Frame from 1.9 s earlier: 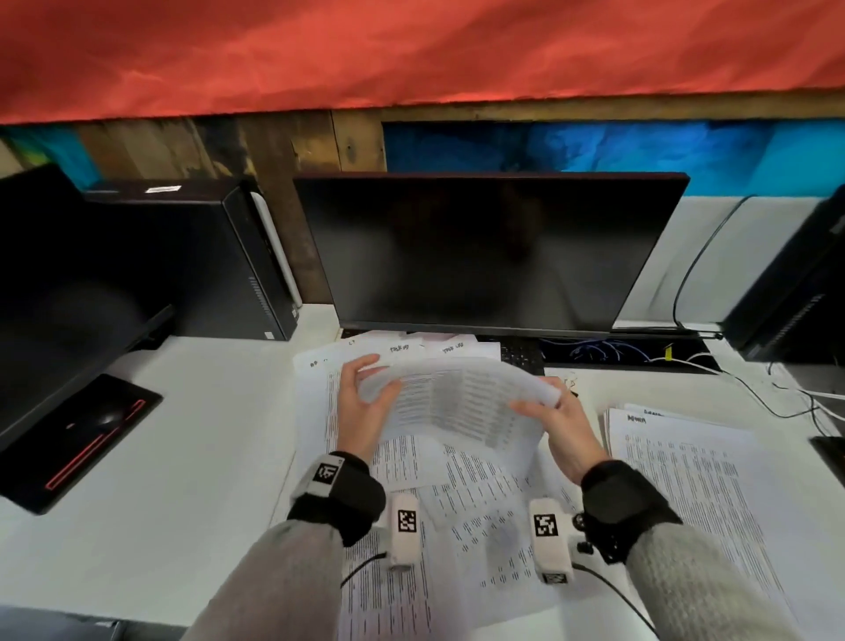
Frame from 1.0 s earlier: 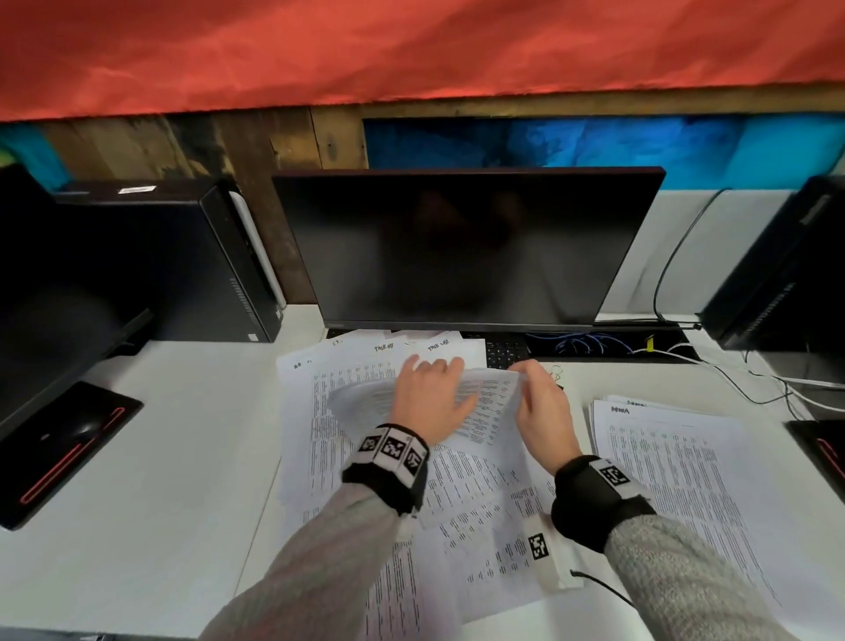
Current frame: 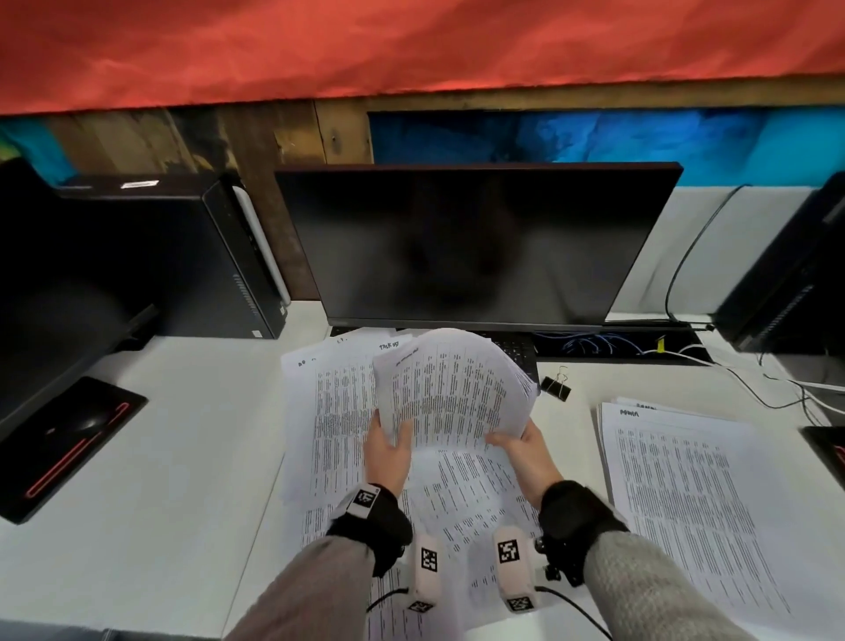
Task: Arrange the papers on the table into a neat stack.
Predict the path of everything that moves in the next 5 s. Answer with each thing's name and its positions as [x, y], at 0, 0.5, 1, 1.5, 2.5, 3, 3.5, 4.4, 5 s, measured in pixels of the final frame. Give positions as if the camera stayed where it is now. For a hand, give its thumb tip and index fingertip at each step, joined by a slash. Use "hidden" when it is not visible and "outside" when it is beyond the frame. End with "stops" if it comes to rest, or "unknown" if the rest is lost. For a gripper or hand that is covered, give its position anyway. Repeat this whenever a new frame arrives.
sheaf of printed papers: [452, 394] [624, 431] [706, 497] [676, 497] stops
sheaf of printed papers: hidden [463, 426] [463, 426] [450, 443] [423, 458] [411, 479] [432, 470] [495, 428] [525, 351]
left hand: [409, 422]/[397, 420] [439, 480]/[407, 444] [405, 497]/[410, 441] [381, 467]/[393, 435] [343, 455]/[332, 437] [358, 462]/[314, 461] [381, 472]/[374, 439] [396, 417]/[362, 409] [394, 406]/[390, 409]
right hand: [487, 436]/[489, 411] [652, 470]/[648, 464] [701, 493]/[730, 469] [515, 480]/[526, 470] [498, 480]/[491, 457] [457, 454]/[476, 456] [488, 485]/[478, 458] [556, 438]/[553, 413] [567, 385]/[567, 363]

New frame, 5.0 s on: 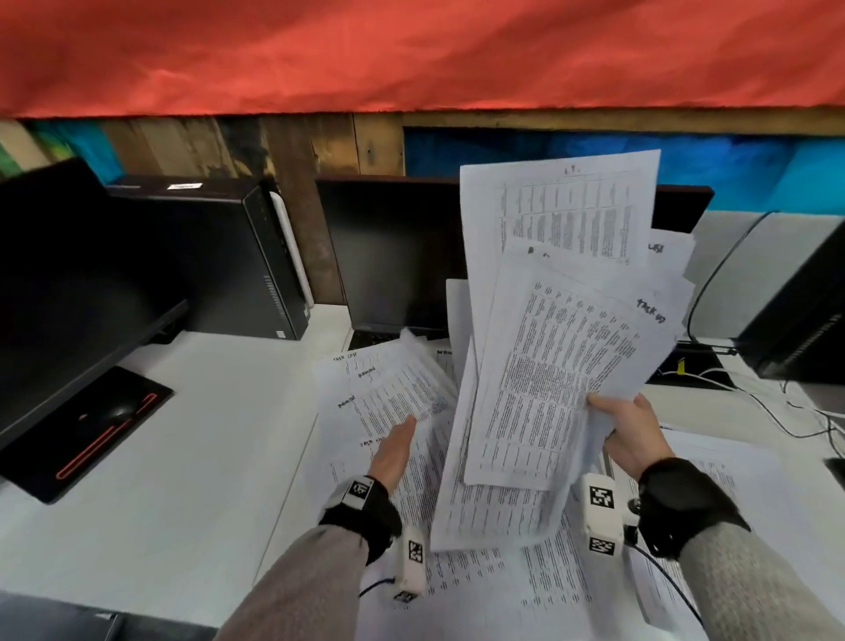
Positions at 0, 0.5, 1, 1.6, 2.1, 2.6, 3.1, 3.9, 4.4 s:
sheaf of printed papers: [548, 363] [532, 348] [473, 352] [461, 388] [481, 374] [468, 377] [453, 399] [489, 383] [453, 402]
left hand: [416, 411]/[409, 415] [411, 336]/[452, 349] [435, 379]/[403, 353] [419, 371]/[403, 352] [461, 326]/[465, 323] [391, 372]/[379, 354] [375, 357]/[381, 372] [440, 358]/[450, 353] [422, 420]/[405, 400]
right hand: [589, 400]/[589, 378] [569, 384]/[570, 355] [518, 380]/[519, 351] [495, 380]/[499, 356] [510, 329]/[498, 327] [533, 395]/[529, 377] [534, 403]/[531, 357] [550, 412]/[602, 381] [498, 433]/[503, 404]

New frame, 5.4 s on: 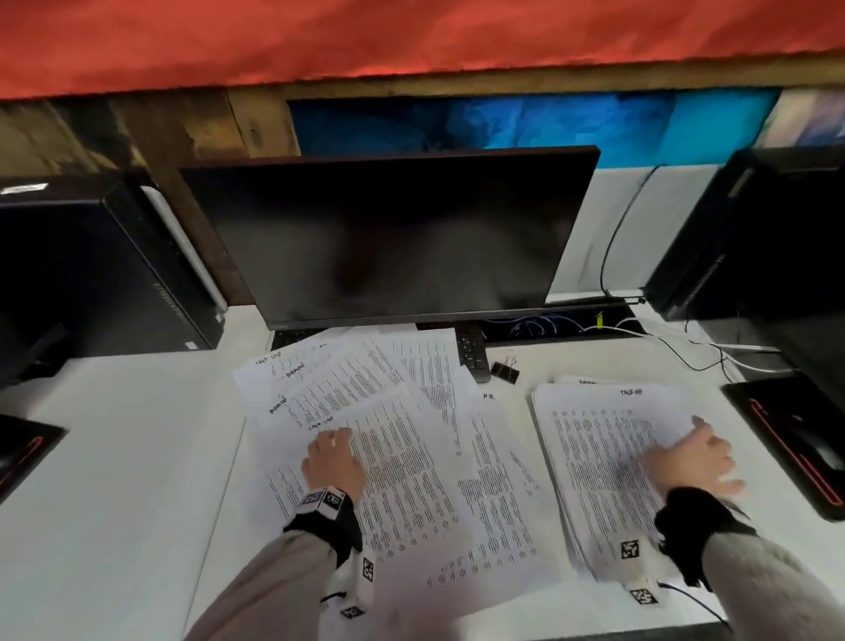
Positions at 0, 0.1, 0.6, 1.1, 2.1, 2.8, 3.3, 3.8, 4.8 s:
sheaf of printed papers: [618, 469] [613, 464] [601, 477] stops
sheaf of printed papers: [389, 463] [389, 463] [381, 464] [377, 464] [383, 473] [398, 463] [407, 468] [392, 366] [393, 368]
left hand: [351, 456]/[347, 427] [334, 462]/[315, 428] [311, 479]/[272, 483] [314, 450]/[304, 438] [297, 480]/[279, 482] [325, 458]/[324, 439] [348, 459]/[343, 452] [315, 367]/[291, 347] [326, 355]/[309, 341]
right hand: [656, 459]/[689, 434] [593, 438]/[613, 406] [420, 452]/[444, 428] [459, 444]/[468, 433] [482, 463]/[514, 458] [477, 456]/[465, 443] [476, 459]/[463, 453] [440, 386]/[435, 359] [434, 332]/[464, 293]

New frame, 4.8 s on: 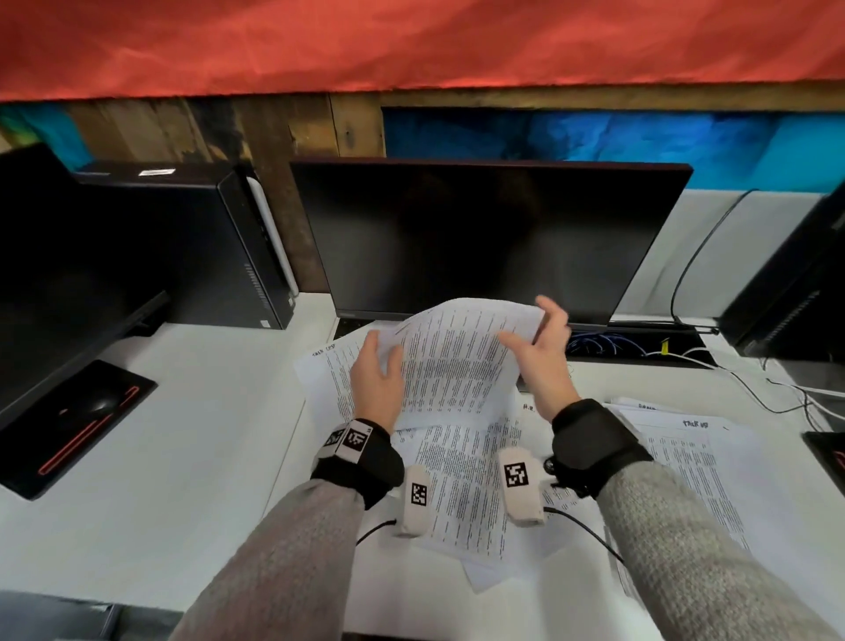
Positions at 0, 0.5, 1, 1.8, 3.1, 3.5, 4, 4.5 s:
sheaf of printed papers: [456, 363] [470, 371] [458, 393] [476, 401] [624, 433] [658, 486] [676, 482] [676, 482]
sheaf of printed papers: [465, 489] [465, 489] [465, 489] [465, 489] [456, 458] [458, 455] [406, 446] [424, 438]
left hand: [396, 342]/[381, 328] [419, 335]/[396, 335] [395, 362]/[377, 349] [464, 375]/[472, 358] [439, 467]/[388, 435] [424, 454]/[412, 442] [351, 460]/[321, 461] [369, 434]/[346, 429]
right hand: [501, 333]/[534, 299] [531, 336]/[522, 326] [510, 383]/[526, 364] [532, 377]/[519, 359] [678, 458]/[678, 458] [650, 468]/[668, 439] [510, 486]/[543, 465] [507, 497]/[504, 491]

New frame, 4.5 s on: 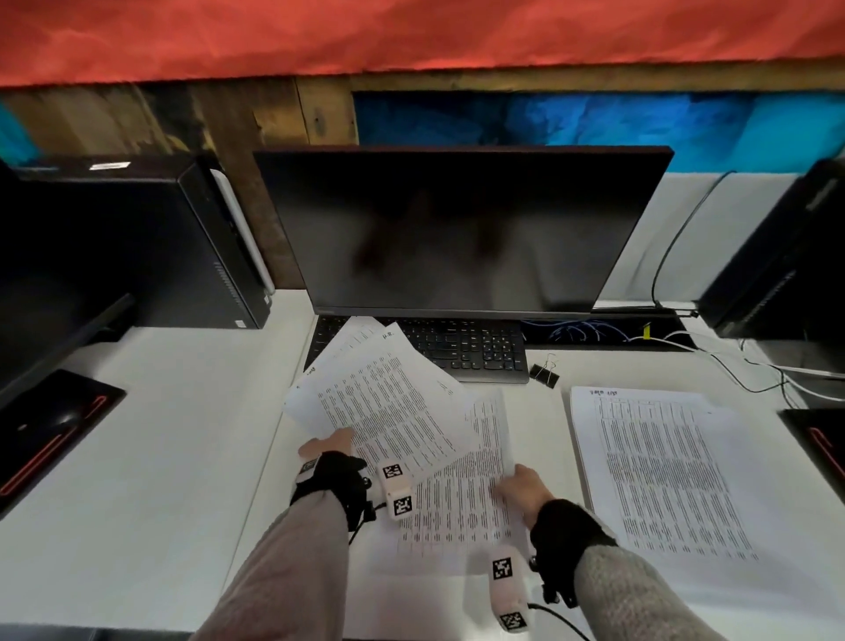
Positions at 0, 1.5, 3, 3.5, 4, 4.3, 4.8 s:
sheaf of printed papers: [409, 436] [399, 418] [345, 325] [392, 315] [391, 325] [390, 364] [397, 367]
left hand: [354, 434]/[330, 430] [356, 423]/[340, 410] [296, 335]/[292, 315] [351, 328]/[343, 313] [337, 330]/[325, 304] [351, 360]/[326, 345] [362, 362]/[358, 346]
right hand: [496, 490]/[492, 485] [443, 388]/[457, 381] [437, 355]/[444, 343] [458, 338]/[482, 305] [450, 338]/[447, 313] [441, 360]/[454, 334] [464, 375]/[462, 365]

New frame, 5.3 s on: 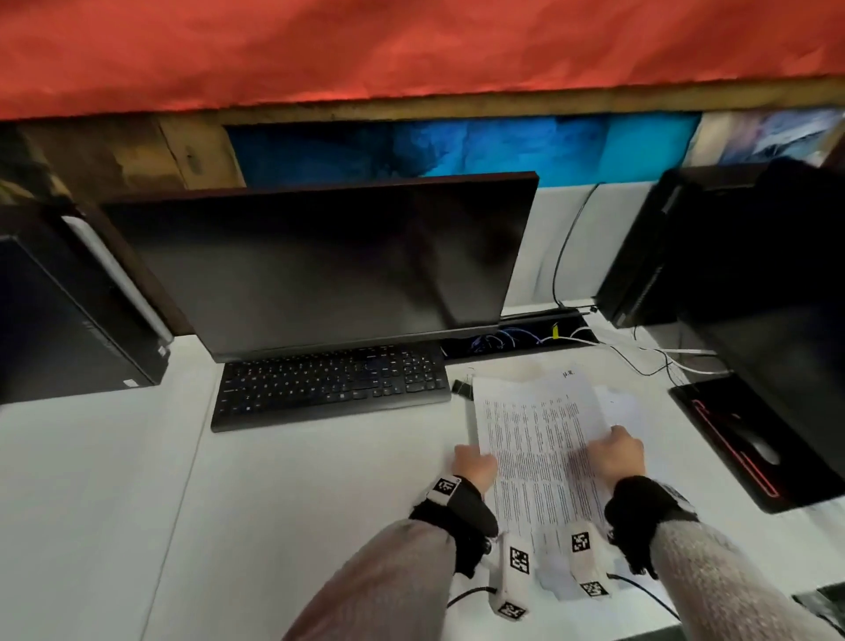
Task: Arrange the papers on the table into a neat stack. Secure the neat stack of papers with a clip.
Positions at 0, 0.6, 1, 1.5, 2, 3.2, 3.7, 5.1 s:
sheaf of printed papers: [541, 456] [568, 471] hidden hidden hidden hidden hidden hidden
thick stack of printed papers: [610, 416] [576, 473] [553, 477] [498, 490] [449, 432] [422, 420] [423, 418] [412, 415]
left hand: [489, 466]/[475, 464] [529, 480]/[510, 481] [501, 474]/[476, 470] [455, 493]/[440, 484] [399, 415]/[388, 396] [386, 428]/[377, 402] [384, 432]/[381, 406] [379, 408]/[371, 403]
right hand: [597, 452]/[606, 446] [626, 460]/[670, 470] [578, 455]/[621, 471] [544, 497]/[545, 478] [493, 427]/[480, 407] [448, 444]/[451, 406] [453, 475]/[460, 451] [447, 389]/[451, 365]

